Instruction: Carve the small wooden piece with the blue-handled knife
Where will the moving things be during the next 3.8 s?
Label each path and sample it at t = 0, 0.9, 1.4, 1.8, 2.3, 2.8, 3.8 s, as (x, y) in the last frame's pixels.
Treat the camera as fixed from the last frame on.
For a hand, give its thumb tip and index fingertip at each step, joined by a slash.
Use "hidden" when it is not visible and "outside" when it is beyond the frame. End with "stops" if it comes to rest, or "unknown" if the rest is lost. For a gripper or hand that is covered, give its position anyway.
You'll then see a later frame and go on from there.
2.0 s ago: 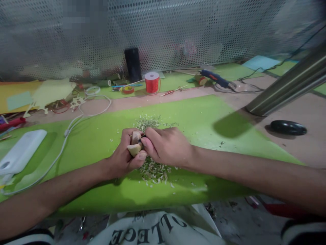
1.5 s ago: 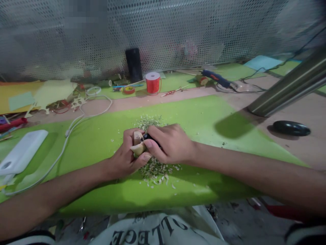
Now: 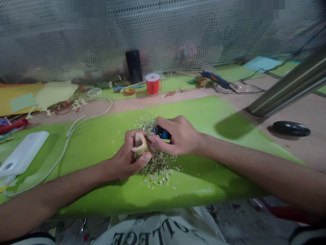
blue-handled knife: (160, 132) (156, 138) (157, 138) (157, 138) (158, 140) (157, 136) (157, 135)
right hand: (149, 138)/(158, 134) (147, 143)/(155, 136) (149, 143)/(156, 138) (151, 142)/(156, 139) (150, 144)/(155, 142) (151, 141)/(151, 140) (150, 140)/(151, 139)

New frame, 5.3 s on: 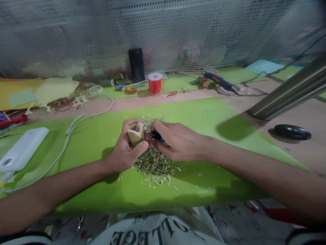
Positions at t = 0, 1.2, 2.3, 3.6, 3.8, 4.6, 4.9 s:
small hollow wooden piece: (137, 135) (139, 140) (139, 139) (136, 136) (138, 138) (139, 139) (140, 141)
blue-handled knife: (156, 136) (152, 141) (153, 138) (157, 128) (152, 137) (151, 138) (155, 127)
left hand: (148, 143)/(142, 124) (153, 148)/(146, 129) (155, 146)/(148, 131) (154, 140)/(143, 133) (155, 144)/(146, 132) (155, 148)/(144, 136) (155, 143)/(145, 138)
right hand: (154, 142)/(154, 138) (152, 145)/(151, 140) (154, 144)/(152, 137) (153, 134)/(155, 130) (153, 140)/(152, 136) (155, 142)/(153, 138) (152, 135)/(155, 132)

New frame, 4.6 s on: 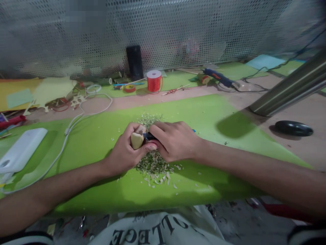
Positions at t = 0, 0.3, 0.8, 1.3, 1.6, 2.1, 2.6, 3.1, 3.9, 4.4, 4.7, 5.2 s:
blue-handled knife: (150, 137) (154, 126) (154, 130) (152, 137) (151, 140) (149, 139) (156, 128) (151, 139) (155, 122) (155, 129) (154, 132) (151, 138)
left hand: (154, 147)/(143, 135) (154, 142)/(144, 137) (137, 130)/(141, 132) (140, 133)/(142, 129) (156, 149)/(144, 133) (157, 148)/(142, 132) (155, 140)/(142, 132) (159, 152)/(146, 133) (155, 145)/(145, 137) (153, 137)/(142, 127) (153, 140)/(144, 126) (157, 148)/(146, 130)
right hand: (153, 140)/(152, 136) (151, 133)/(153, 131) (150, 135)/(152, 132) (148, 141)/(150, 134) (153, 145)/(151, 137) (155, 144)/(151, 138) (150, 132)/(154, 129) (151, 144)/(151, 138) (151, 128)/(154, 126) (150, 132)/(154, 129) (151, 136)/(153, 132) (155, 143)/(150, 136)

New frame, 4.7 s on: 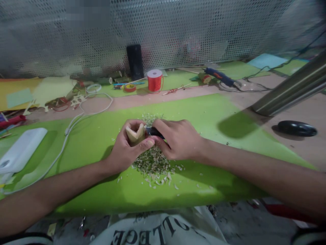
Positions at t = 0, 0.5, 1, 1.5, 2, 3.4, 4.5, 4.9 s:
blue-handled knife: (154, 132) (152, 138) (151, 136) (152, 137) (151, 138) (150, 139) (151, 137) (150, 135)
left hand: (154, 140)/(145, 126) (158, 148)/(147, 130) (157, 144)/(145, 131) (157, 148)/(145, 127) (154, 149)/(145, 130) (153, 146)/(146, 127) (155, 146)/(147, 126) (154, 143)/(144, 129)
right hand: (152, 137)/(153, 132) (155, 143)/(151, 136) (155, 140)/(152, 135) (153, 142)/(152, 137) (155, 142)/(153, 137) (152, 142)/(152, 138) (153, 140)/(152, 136) (154, 140)/(153, 136)

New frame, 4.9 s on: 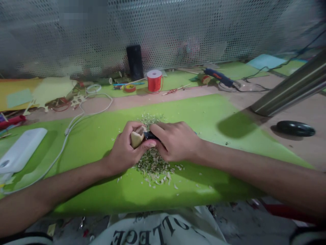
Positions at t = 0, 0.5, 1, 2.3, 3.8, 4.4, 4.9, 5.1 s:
small hollow wooden piece: (137, 137) (137, 137) (134, 142) (133, 140) (143, 134) (143, 137) stops
blue-handled knife: (150, 135) (154, 130) (153, 134) (153, 135) (156, 127) (155, 131) stops
left hand: (153, 143)/(144, 130) (152, 140)/(145, 128) (137, 126)/(141, 131) (129, 122)/(139, 125) (148, 146)/(147, 120) (148, 150)/(149, 125) (149, 150)/(147, 119) (150, 152)/(147, 120)
right hand: (154, 140)/(152, 136) (150, 134)/(154, 130) (147, 138)/(152, 134) (146, 138)/(150, 130) (152, 131)/(147, 133) (153, 134)/(151, 139) (152, 135)/(146, 134) (152, 138)/(148, 138)

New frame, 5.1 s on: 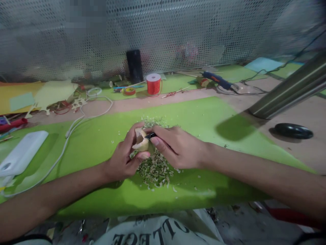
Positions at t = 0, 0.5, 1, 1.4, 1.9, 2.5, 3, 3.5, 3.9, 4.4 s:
left hand: (148, 154)/(146, 124) (149, 158)/(148, 124) (150, 155)/(150, 127) (148, 158)/(152, 125) (146, 156)/(146, 129) (151, 156)/(149, 131) (151, 162)/(149, 128) (151, 156)/(151, 128) (151, 159)/(152, 130) (151, 156)/(150, 128)
right hand: (151, 141)/(147, 140) (150, 143)/(153, 147) (151, 140)/(159, 145) (152, 142)/(163, 147) (152, 139)/(155, 145) (152, 143)/(151, 144) (153, 147)/(151, 147) (153, 141)/(156, 144) (154, 142)/(159, 147) (152, 142)/(152, 143)

